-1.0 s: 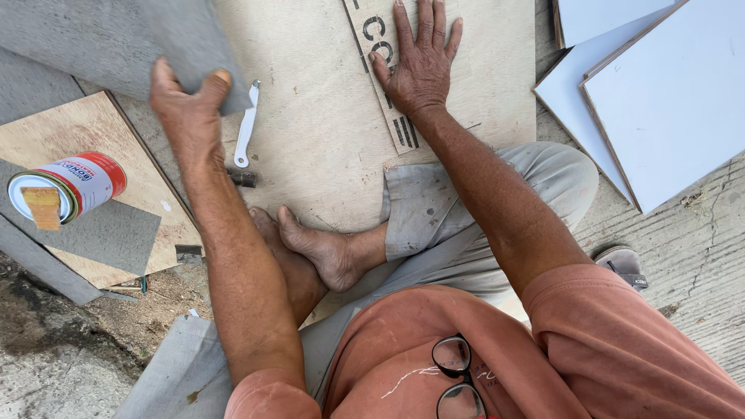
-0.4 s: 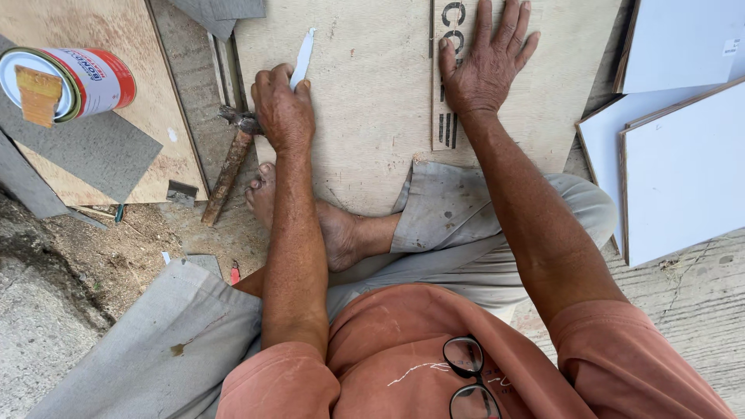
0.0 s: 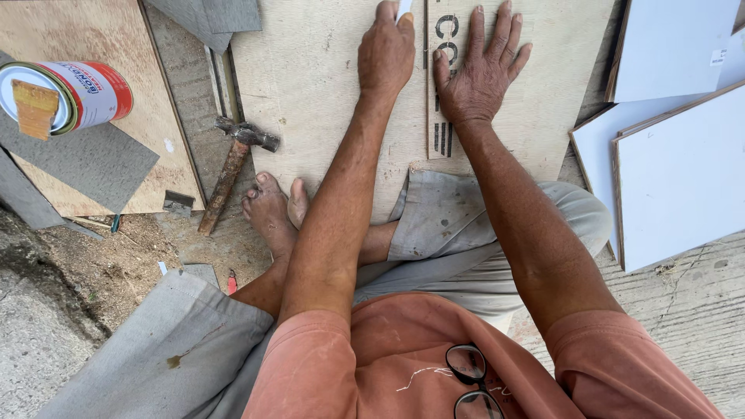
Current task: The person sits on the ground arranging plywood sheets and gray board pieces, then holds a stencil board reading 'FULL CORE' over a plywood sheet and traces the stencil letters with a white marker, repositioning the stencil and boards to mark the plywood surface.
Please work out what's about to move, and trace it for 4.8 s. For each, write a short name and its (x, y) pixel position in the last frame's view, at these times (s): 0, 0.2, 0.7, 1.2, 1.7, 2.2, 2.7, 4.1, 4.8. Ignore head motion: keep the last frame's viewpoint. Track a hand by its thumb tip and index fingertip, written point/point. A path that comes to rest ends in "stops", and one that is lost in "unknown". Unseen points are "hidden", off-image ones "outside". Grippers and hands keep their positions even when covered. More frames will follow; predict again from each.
white utility knife: (404, 9) (411, 1) hidden hidden hidden (417, 85) (409, 54) (419, 57) outside
left hand: (408, 10)/(395, 2) outside outside outside (419, 7)/(409, 17) (415, 110)/(402, 103) (397, 68)/(388, 75) (420, 87)/(406, 79) (396, 14)/(386, 23)

